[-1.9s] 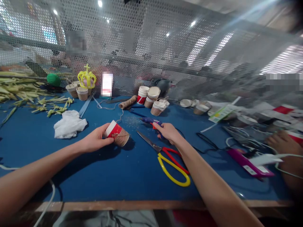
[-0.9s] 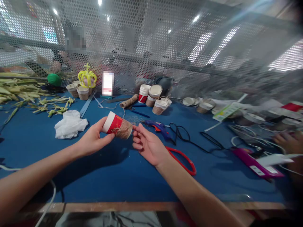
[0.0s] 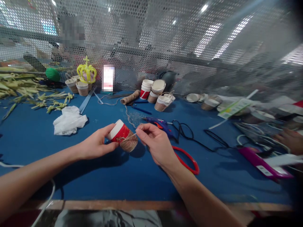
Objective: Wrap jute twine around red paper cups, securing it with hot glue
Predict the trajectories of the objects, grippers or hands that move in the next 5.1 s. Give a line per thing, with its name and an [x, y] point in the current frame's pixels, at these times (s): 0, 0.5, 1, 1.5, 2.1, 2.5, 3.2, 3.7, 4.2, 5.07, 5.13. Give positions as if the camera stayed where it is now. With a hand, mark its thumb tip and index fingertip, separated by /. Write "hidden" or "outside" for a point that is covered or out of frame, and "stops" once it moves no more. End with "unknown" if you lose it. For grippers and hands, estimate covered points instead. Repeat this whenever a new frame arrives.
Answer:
red paper cup partly wrapped in twine: [124, 136] [126, 142] [126, 142] [127, 142] [127, 142] [125, 142] [122, 144] [123, 146] [124, 147] [121, 141] [121, 141]
jute twine strand: [134, 129] [133, 130] [133, 129] [131, 125] [129, 122] [132, 124] [128, 125] [128, 126] stops
left hand: [120, 144]/[125, 132] [121, 149]/[126, 140] [121, 148]/[126, 139] [121, 149]/[124, 144] [120, 149]/[125, 143] [123, 152]/[128, 146] [125, 139]/[124, 148] [124, 145]/[122, 149] [124, 145]/[124, 150] [121, 134]/[123, 137] [120, 135]/[122, 138]
right hand: [136, 130]/[137, 131] [135, 131]/[137, 133] [135, 130]/[137, 134] [134, 130]/[136, 135] [135, 129]/[135, 135] [135, 132]/[135, 136] [129, 136]/[130, 140] [129, 137]/[131, 140] [129, 135]/[132, 139] [138, 128]/[135, 134] [136, 129]/[132, 132]

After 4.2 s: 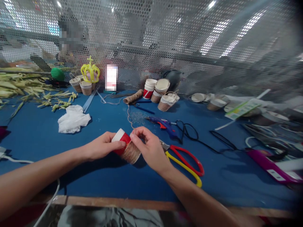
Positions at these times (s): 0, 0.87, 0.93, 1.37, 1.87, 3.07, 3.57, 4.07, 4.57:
red paper cup partly wrapped in twine: [126, 146] [123, 140] [123, 140] [122, 138] [121, 136] [128, 154] [123, 140] [123, 140] [121, 138]
blue hot glue gun: [163, 124] [163, 124] [163, 124] [163, 124] [163, 124] [163, 124] [165, 124] [172, 108] [157, 129]
jute twine strand: [131, 125] [133, 127] [133, 127] [136, 124] [130, 119] [128, 126] [127, 114] stops
left hand: [127, 144]/[126, 149] [124, 134]/[126, 137] [123, 134]/[125, 137] [123, 133]/[126, 136] [121, 130]/[123, 133] [130, 148]/[129, 155] [126, 138]/[123, 144] [126, 136]/[127, 142] [123, 133]/[124, 139]
right hand: [132, 134]/[134, 139] [141, 128]/[138, 133] [139, 129]/[135, 131] [149, 124]/[148, 113] [170, 117]/[161, 119] [126, 139]/[126, 139] [162, 128]/[171, 130] [164, 117]/[166, 122] [146, 136]/[146, 141]

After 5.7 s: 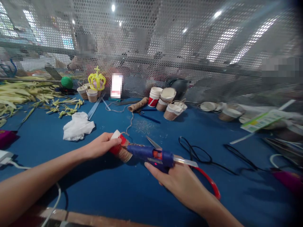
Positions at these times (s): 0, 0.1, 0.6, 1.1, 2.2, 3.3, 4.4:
right hand: [148, 162]/[149, 167] [146, 163]/[149, 166] [148, 163]/[149, 166] [148, 162]/[151, 165] [150, 159]/[157, 168] [151, 160]/[153, 166] [149, 164]/[149, 166]

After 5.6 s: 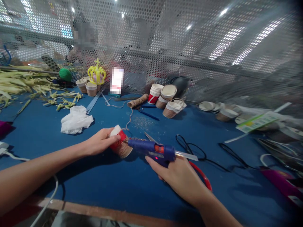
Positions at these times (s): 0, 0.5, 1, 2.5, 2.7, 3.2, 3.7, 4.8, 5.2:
red paper cup partly wrapped in twine: [121, 142] [121, 142] [121, 142] [125, 149] [126, 151] stops
blue hot glue gun: [153, 150] [153, 151] [154, 144] [168, 134] stops
jute twine strand: [130, 119] [130, 119] [130, 119] [131, 124] [135, 130] [139, 137] [137, 136] [137, 129] [136, 128]
left hand: [123, 136]/[127, 140] [123, 136]/[127, 140] [122, 136]/[124, 139] [124, 150]/[121, 154] [125, 148]/[123, 153] [127, 141]/[126, 149] [127, 143]/[124, 152] stops
right hand: [148, 155]/[151, 162] [147, 157]/[149, 160] [147, 149]/[158, 161] [128, 127]/[120, 129] [132, 131]/[130, 130] [140, 129]/[140, 134] [138, 129]/[137, 135] [132, 133]/[134, 141] [128, 135]/[132, 143]

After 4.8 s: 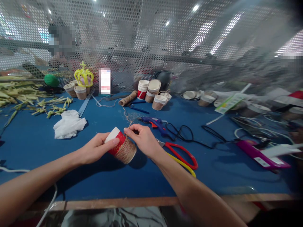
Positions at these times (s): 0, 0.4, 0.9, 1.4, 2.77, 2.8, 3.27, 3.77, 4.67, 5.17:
red paper cup partly wrapped in twine: [121, 146] [121, 146] [115, 132] [117, 133] [113, 134] [113, 134] [115, 136] stops
blue hot glue gun: [157, 123] [157, 123] [157, 123] [157, 123] [157, 123] [157, 123] [157, 123] [156, 117] [142, 140] [141, 144]
jute twine strand: [128, 123] [128, 123] [118, 116] stops
left hand: [119, 140]/[119, 147] [120, 139]/[119, 147] [114, 125]/[119, 130] [116, 129]/[121, 131] [116, 128]/[118, 130] [115, 128]/[118, 131] [117, 132]/[119, 135] [117, 135]/[119, 139] [115, 132]/[122, 136] [116, 133]/[123, 136]
right hand: [124, 128]/[127, 135] [122, 130]/[126, 137] [119, 138]/[121, 125] [120, 137]/[122, 127] [115, 146]/[118, 130] [114, 146]/[117, 131] [159, 112]/[156, 112] [157, 123]/[157, 121] [138, 145]/[140, 148] [139, 148]/[139, 150]

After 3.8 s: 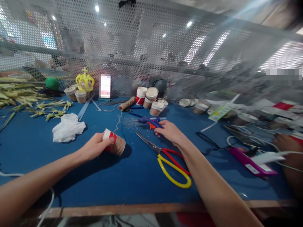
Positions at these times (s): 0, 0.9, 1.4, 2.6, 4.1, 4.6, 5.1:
blue hot glue gun: [153, 122] [141, 146] [140, 150] [139, 154] [144, 142] [144, 142] [145, 145]
right hand: [154, 128]/[154, 127] [136, 150]/[138, 152] [137, 153]/[137, 154] [138, 156]/[139, 158] [140, 146]/[142, 153] stops

